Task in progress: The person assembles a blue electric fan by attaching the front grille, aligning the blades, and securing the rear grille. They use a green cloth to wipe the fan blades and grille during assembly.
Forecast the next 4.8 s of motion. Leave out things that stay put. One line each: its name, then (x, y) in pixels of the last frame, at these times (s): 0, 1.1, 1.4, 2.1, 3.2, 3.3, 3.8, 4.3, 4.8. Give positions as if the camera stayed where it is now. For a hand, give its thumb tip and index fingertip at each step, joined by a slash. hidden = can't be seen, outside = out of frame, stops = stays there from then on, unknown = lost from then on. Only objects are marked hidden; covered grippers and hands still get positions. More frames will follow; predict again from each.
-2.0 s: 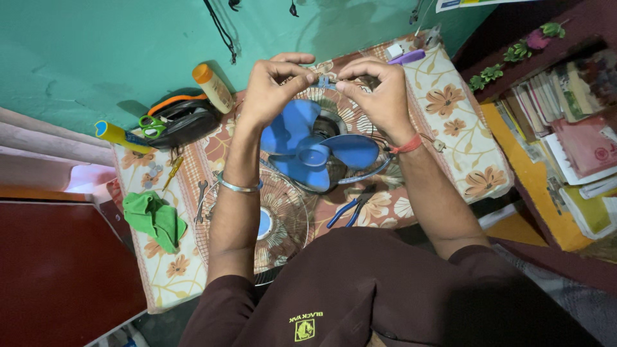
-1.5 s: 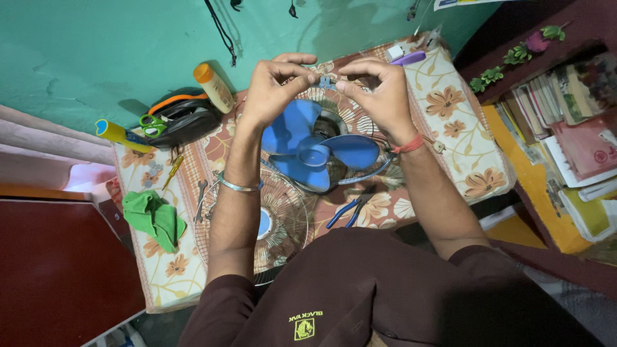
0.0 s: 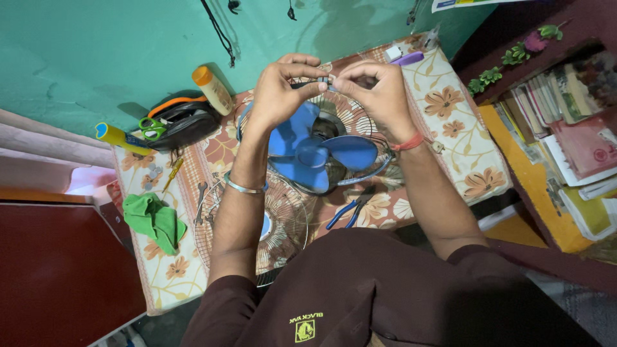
blue plastic fan rim ring: (326, 85) (328, 86) (328, 86) (331, 87) (335, 91) (335, 91) (334, 91) (346, 93) (377, 103)
left hand: (324, 91)/(324, 73) (324, 89)/(323, 72) (325, 89)/(323, 73) (330, 83)/(330, 74) (329, 86)/(330, 79) (329, 87)/(330, 79) (329, 86)/(330, 78) (334, 84)/(330, 67) (328, 81)/(328, 52)
right hand: (338, 85)/(340, 80) (337, 85)/(339, 79) (337, 85)/(338, 78) (339, 86)/(344, 78) (339, 87)/(341, 81) (339, 88)/(341, 82) (340, 88)/(341, 81) (351, 75)/(351, 69) (431, 62)/(426, 61)

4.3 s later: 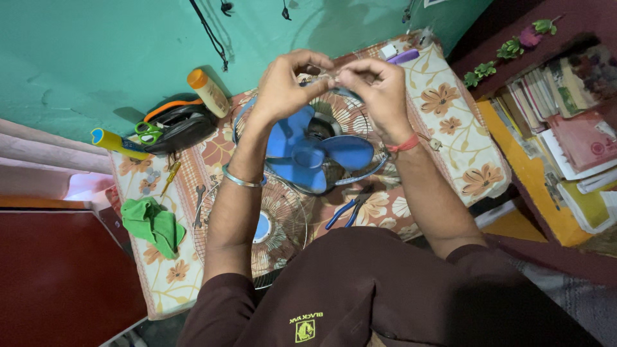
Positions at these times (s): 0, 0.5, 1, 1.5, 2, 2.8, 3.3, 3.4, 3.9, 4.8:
blue plastic fan rim ring: (342, 92) (373, 101) (384, 100) (376, 174) (457, 199) (481, 165) (419, 232) (402, 242) (342, 256) (280, 282)
green cloth: (153, 226) (153, 226) (153, 226) (153, 226) (153, 226) (153, 226) (153, 226) (153, 226) (153, 226) (199, 200)
left hand: (330, 82)/(326, 66) (324, 80)/(323, 51) (322, 79)/(322, 55) (265, 76)/(257, 59) (357, 179)/(350, 159) (367, 217)/(368, 204) (277, 203)/(272, 189) (258, 201)/(252, 187) (174, 200)/(154, 188) (165, 203)/(165, 178)
right hand: (347, 74)/(346, 68) (426, 60)/(422, 58) (415, 135)/(415, 137) (393, 125)/(399, 114) (532, 116)/(522, 119) (562, 86)/(557, 90) (536, 162)/(527, 160) (505, 170)/(499, 164) (329, 181)/(321, 174) (228, 158)/(226, 155)

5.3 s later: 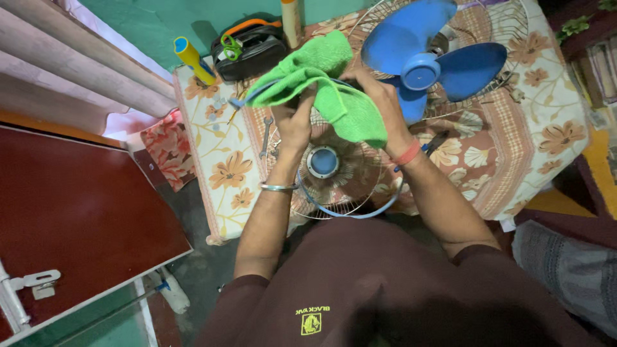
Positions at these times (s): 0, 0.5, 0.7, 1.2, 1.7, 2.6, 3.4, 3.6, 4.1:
blue plastic fan rim ring: (378, 211) (385, 214) (388, 214) (385, 215) (384, 212) (405, 207) (384, 197) (321, 64) (441, 95)
green cloth: (318, 85) (315, 72) (332, 76) (334, 76) (374, 95) (410, 99) (411, 140) (415, 130) (407, 187)
left hand: (317, 94)/(311, 80) (301, 73)/(292, 61) (323, 79)/(316, 67) (317, 78)/(315, 68) (356, 76)/(359, 72) (401, 69)/(404, 56) (415, 117)/(415, 117) (419, 98)/(413, 96) (414, 165)/(411, 166)
right hand: (342, 101)/(346, 84) (374, 101)/(371, 81) (376, 105)/(373, 88) (385, 104)/(383, 91) (384, 92)/(384, 85) (401, 60)/(419, 9) outside (427, 24)/(396, 37) outside

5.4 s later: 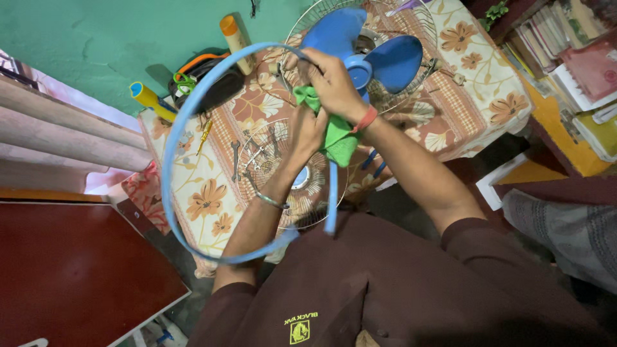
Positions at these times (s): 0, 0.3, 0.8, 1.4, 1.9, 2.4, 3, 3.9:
blue plastic fan rim ring: (198, 96) (233, 105) (187, 151) (428, 116) (475, 125) (490, 121) (414, 163) (391, 187)
green cloth: (334, 130) (348, 151) (342, 182) (208, 180) (185, 165) (183, 159) stops
left hand: (325, 104)/(322, 108) (346, 138)/(343, 131) (334, 173)/(341, 176) (184, 183)/(197, 179) (174, 169)/(179, 164) (278, 183)/(262, 167) (346, 172)/(347, 162) (334, 190)/(333, 198)
right hand: (299, 67)/(291, 69) (308, 34)/(296, 32) outside/(361, 19) (481, 35)/(470, 36) (514, 86)/(503, 84) (478, 120)/(476, 115) (374, 174)/(362, 173) (432, 120)/(427, 124)

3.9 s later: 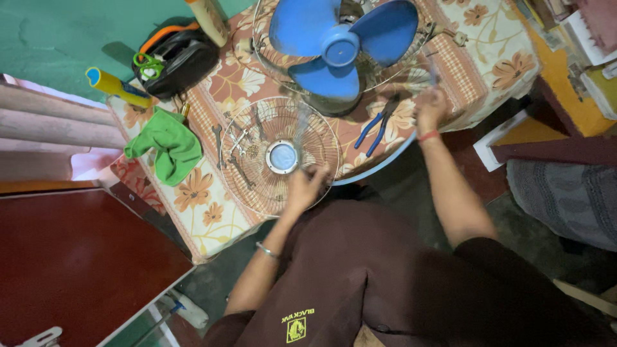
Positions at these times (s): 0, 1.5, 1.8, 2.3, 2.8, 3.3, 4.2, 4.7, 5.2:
blue plastic fan rim ring: (386, 162) (471, 43) stops
wire front fan grille with blue hub: (281, 156) (281, 156) (281, 156) (284, 145) (266, 149) (340, 78) (355, 31) (359, 30) (361, 28)
left hand: (326, 168)/(326, 175) (367, 96)/(386, 101) (307, 97)/(324, 83) (244, 150)/(225, 148) (199, 174)/(172, 129) (280, 103)/(243, 72) (297, 61)/(257, 41) stops
right hand: (429, 85)/(424, 90) (384, 122)/(381, 98) (352, 134)/(349, 109) (327, 132)/(329, 108) (335, 135)/(328, 140) (435, 101)/(425, 83) (426, 55)/(441, 37) (431, 51)/(444, 33) (434, 48)/(450, 27)

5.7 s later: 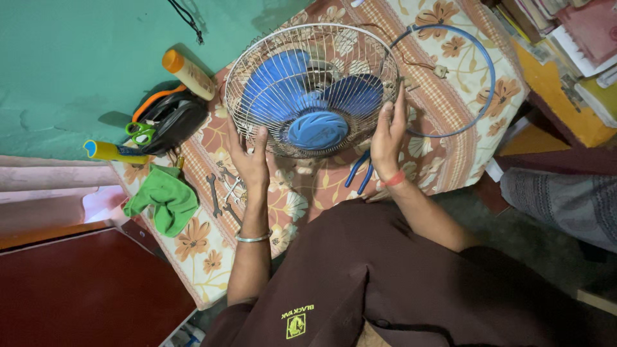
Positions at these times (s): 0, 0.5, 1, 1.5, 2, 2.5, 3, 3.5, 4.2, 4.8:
wire front fan grille with blue hub: (315, 95) (316, 93) (315, 98) (290, 194) (290, 217) (290, 211) (299, 203) (312, 150) (307, 112) (305, 113)
left hand: (264, 129)/(230, 111) (266, 127)/(231, 112) (267, 130)/(231, 114) (243, 209)/(215, 190) (241, 215)/(239, 216) (242, 201)/(239, 221) (230, 197)/(236, 213) (228, 168)/(218, 143) (240, 124)/(218, 105) (242, 125)/(214, 108)
right hand: (389, 103)/(402, 83) (387, 102)/(401, 83) (387, 108)/(402, 87) (365, 185)/(361, 165) (354, 199)/(348, 187) (355, 191)/(353, 182) (363, 195)/(359, 169) (387, 158)/(407, 144) (375, 120)/(393, 111) (375, 121)/(392, 111)

